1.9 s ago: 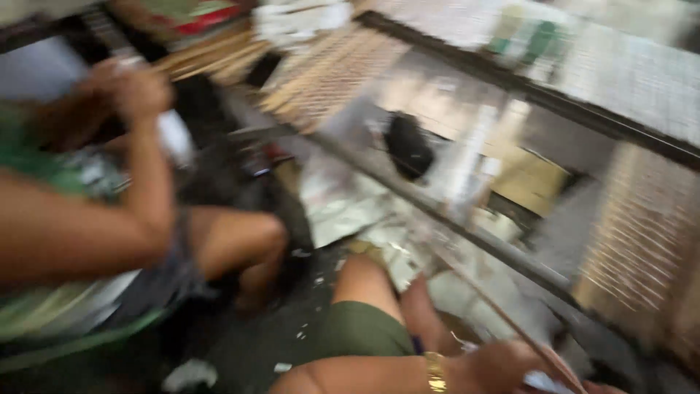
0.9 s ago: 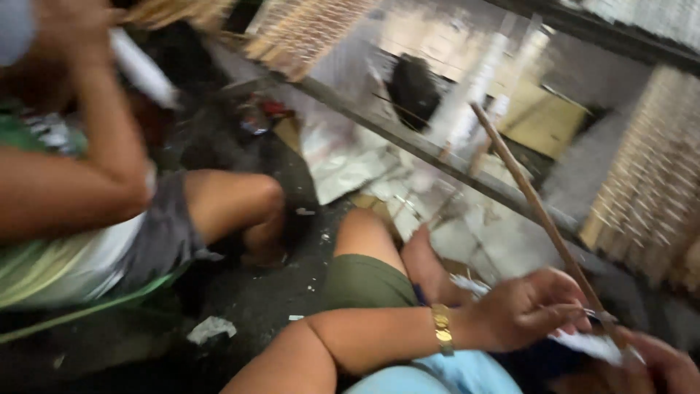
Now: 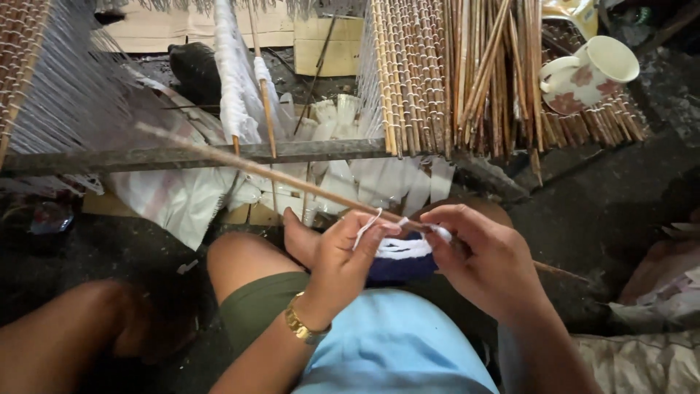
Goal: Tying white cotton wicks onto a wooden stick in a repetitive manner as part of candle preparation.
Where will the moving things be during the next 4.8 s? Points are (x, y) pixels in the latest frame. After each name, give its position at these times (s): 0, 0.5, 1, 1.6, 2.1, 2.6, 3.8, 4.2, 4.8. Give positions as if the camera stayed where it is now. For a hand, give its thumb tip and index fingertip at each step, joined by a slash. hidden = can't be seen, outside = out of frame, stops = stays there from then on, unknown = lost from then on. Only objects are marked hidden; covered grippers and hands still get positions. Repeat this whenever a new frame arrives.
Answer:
wooden stick: (361, 207) (346, 210) (356, 211) (343, 198) (364, 210) (357, 204) (388, 219) (365, 214) (379, 210)
bunch of white cotton wicks: (405, 246) (418, 246) (406, 245) (410, 238) (413, 236) (423, 244) (445, 246) (444, 239) (426, 248)
left hand: (381, 226)/(398, 225) (403, 235)/(405, 238) (396, 234)/(400, 231) (397, 233)/(402, 234) (379, 223)/(387, 224) (410, 242)/(408, 237) (401, 240)/(408, 219) (420, 248)/(431, 238) (382, 229)/(396, 220)
right hand: (430, 235)/(425, 226) (422, 234)/(420, 224) (435, 232)/(421, 225) (428, 242)/(419, 207) (444, 225)/(428, 211) (440, 228)/(433, 214) (469, 234)/(459, 229) (432, 242)/(448, 234) (448, 230)/(449, 230)

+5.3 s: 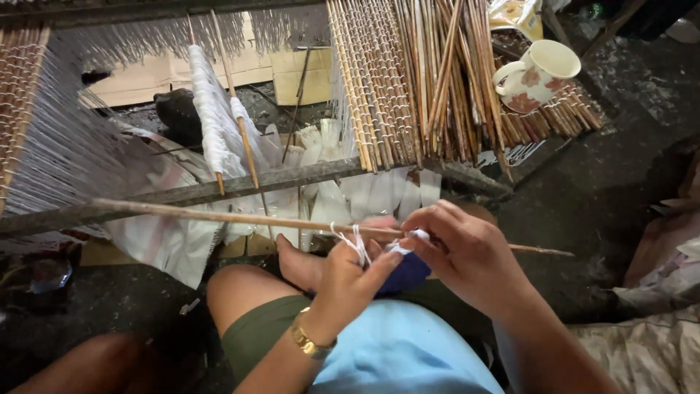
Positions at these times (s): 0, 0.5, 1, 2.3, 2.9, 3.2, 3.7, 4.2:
wooden stick: (334, 228) (355, 222) (346, 210) (448, 140) (441, 185) (442, 185) (367, 235) (290, 222)
bunch of white cotton wicks: (402, 245) (405, 246) (387, 263) (520, 227) (490, 242) (495, 242) (430, 258) (421, 253)
left hand: (390, 248)/(390, 229) (322, 229)/(318, 231) (261, 214)/(274, 218) (290, 231)/(301, 244) (333, 189)/(339, 150) (309, 183)/(311, 146) (398, 248)/(413, 239) (410, 260)/(414, 250)
right hand: (408, 240)/(409, 231) (418, 232)/(408, 222) (418, 229)/(411, 220) (553, 175)/(547, 165) (523, 208)/(520, 200) (523, 210)/(518, 202) (437, 247)/(426, 243) (437, 234)/(423, 228)

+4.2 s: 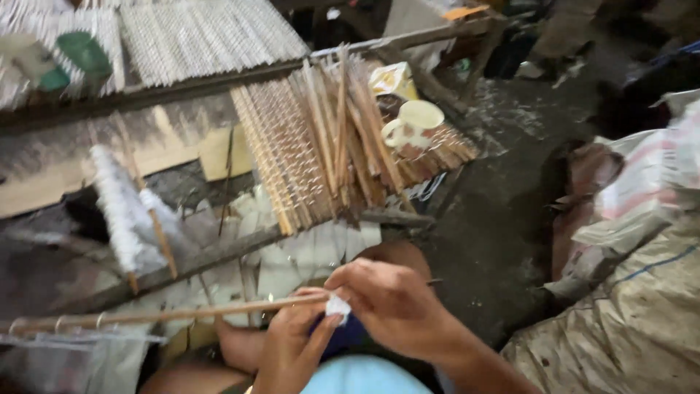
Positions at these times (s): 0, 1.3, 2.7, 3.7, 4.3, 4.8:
wooden stick: (202, 312) (141, 295) (152, 308) (172, 304) (174, 281) (159, 294)
bunch of white cotton wicks: (338, 309) (319, 316) (328, 316) (339, 306) (341, 298) (337, 306)
left hand: (334, 316)/(337, 305) (299, 314)/(297, 310) (266, 317)/(276, 305) (235, 314)/(234, 311) (290, 329)/(310, 341) (256, 310)/(255, 282)
right hand: (340, 289)/(330, 286) (322, 300)/(332, 290) (348, 293)/(331, 284) (353, 286)/(348, 280) (358, 271)/(356, 266) (345, 277)/(343, 271)

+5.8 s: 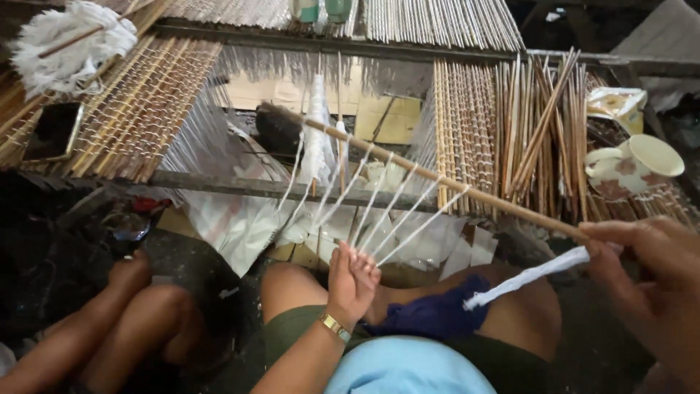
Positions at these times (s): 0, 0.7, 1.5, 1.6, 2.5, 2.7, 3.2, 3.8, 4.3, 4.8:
wooden stick: (432, 175) (325, 195) (333, 195) (325, 197) (337, 181) (322, 187) (324, 192) (328, 188) (322, 190) (328, 179)
bunch of white cotton wicks: (530, 274) (486, 287) (486, 282) (496, 284) (484, 284) (486, 280) (499, 282) (491, 286) (495, 287) (502, 274)
left hand: (344, 243)/(355, 262) (467, 264)/(475, 251) (476, 278)/(479, 275) (476, 280)/(485, 278) (454, 263)/(449, 253) (482, 280)/(485, 279) (480, 291)/(481, 286) (479, 279)/(484, 283) stops
right hand: (587, 243)/(583, 229) (531, 273)/(513, 264) (497, 280)/(503, 272) (491, 279)/(502, 275) (513, 273)/(514, 268) (492, 279)/(499, 272) (513, 272)/(507, 271) (515, 268)/(507, 267) (492, 280)/(501, 269) (500, 275)/(501, 261)

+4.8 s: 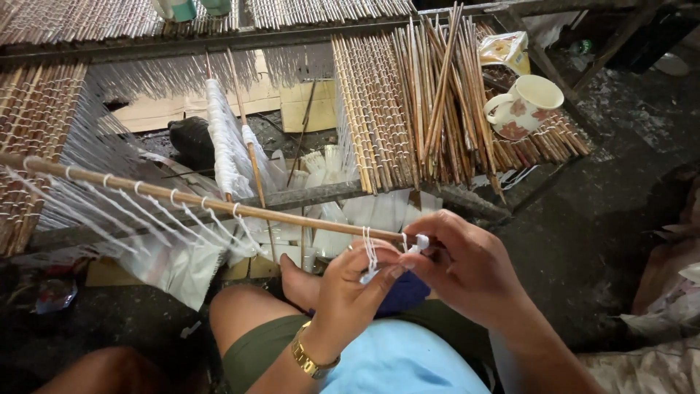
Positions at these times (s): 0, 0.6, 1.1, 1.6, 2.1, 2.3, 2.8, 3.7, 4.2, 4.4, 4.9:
wooden stick: (208, 202) (189, 203) (153, 192) (161, 189) (188, 184) (199, 189) (261, 149) (200, 200) (205, 201) (204, 196) (225, 218)
bunch of white cotton wicks: (413, 250) (386, 256) (377, 277) (372, 267) (357, 275) (356, 261) (412, 265) (407, 265) (414, 270) (425, 260) (407, 263)
left hand: (397, 263)/(401, 262) (321, 238)/(333, 238) (329, 238)/(355, 257) (357, 247)/(336, 253) (257, 230)/(275, 231) (255, 226)/(265, 216) (313, 272)/(326, 275) (377, 252)/(389, 254) (378, 253)/(377, 247) (408, 261)/(409, 251) (374, 245)/(383, 225)
right hand: (410, 253)/(411, 237) (423, 239)/(409, 227) (411, 242)/(381, 223) (409, 243)/(379, 225) (410, 232)/(395, 218) (419, 230)/(406, 213) (469, 193)/(452, 176) (428, 242)/(411, 233) (431, 242)/(414, 233) (426, 240)/(410, 227) (420, 247)/(410, 238)

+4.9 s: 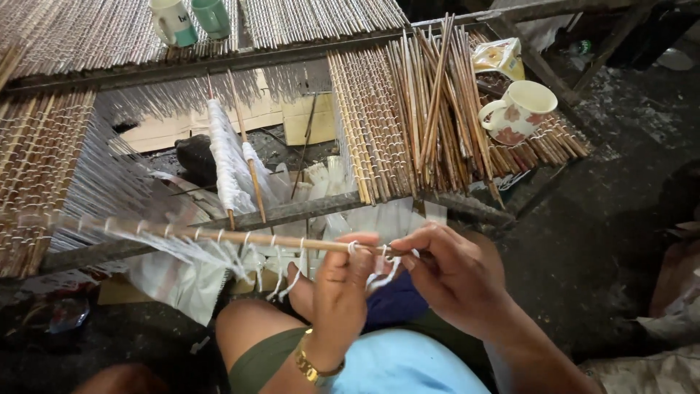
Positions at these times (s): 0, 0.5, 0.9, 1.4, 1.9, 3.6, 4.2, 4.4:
wooden stick: (219, 235) (166, 252) (212, 243) (200, 223) (195, 201) (288, 93) (293, 57) (305, 76)
bunch of white cotton wicks: (388, 274) (451, 285) stops
left hand: (365, 256)/(374, 236) (282, 242)/(298, 232) (339, 256)/(355, 250) (354, 264)/(368, 262) (347, 255)/(366, 267) (192, 123)/(222, 121) (288, 140)/(283, 136) (294, 167)/(292, 167)
right hand: (411, 257)/(400, 248) (514, 287)/(510, 290) (449, 254)/(433, 246) (414, 257)/(382, 243) (422, 251)/(394, 235) (601, 188)/(627, 209) (416, 309)/(407, 308) (417, 308)/(409, 307)

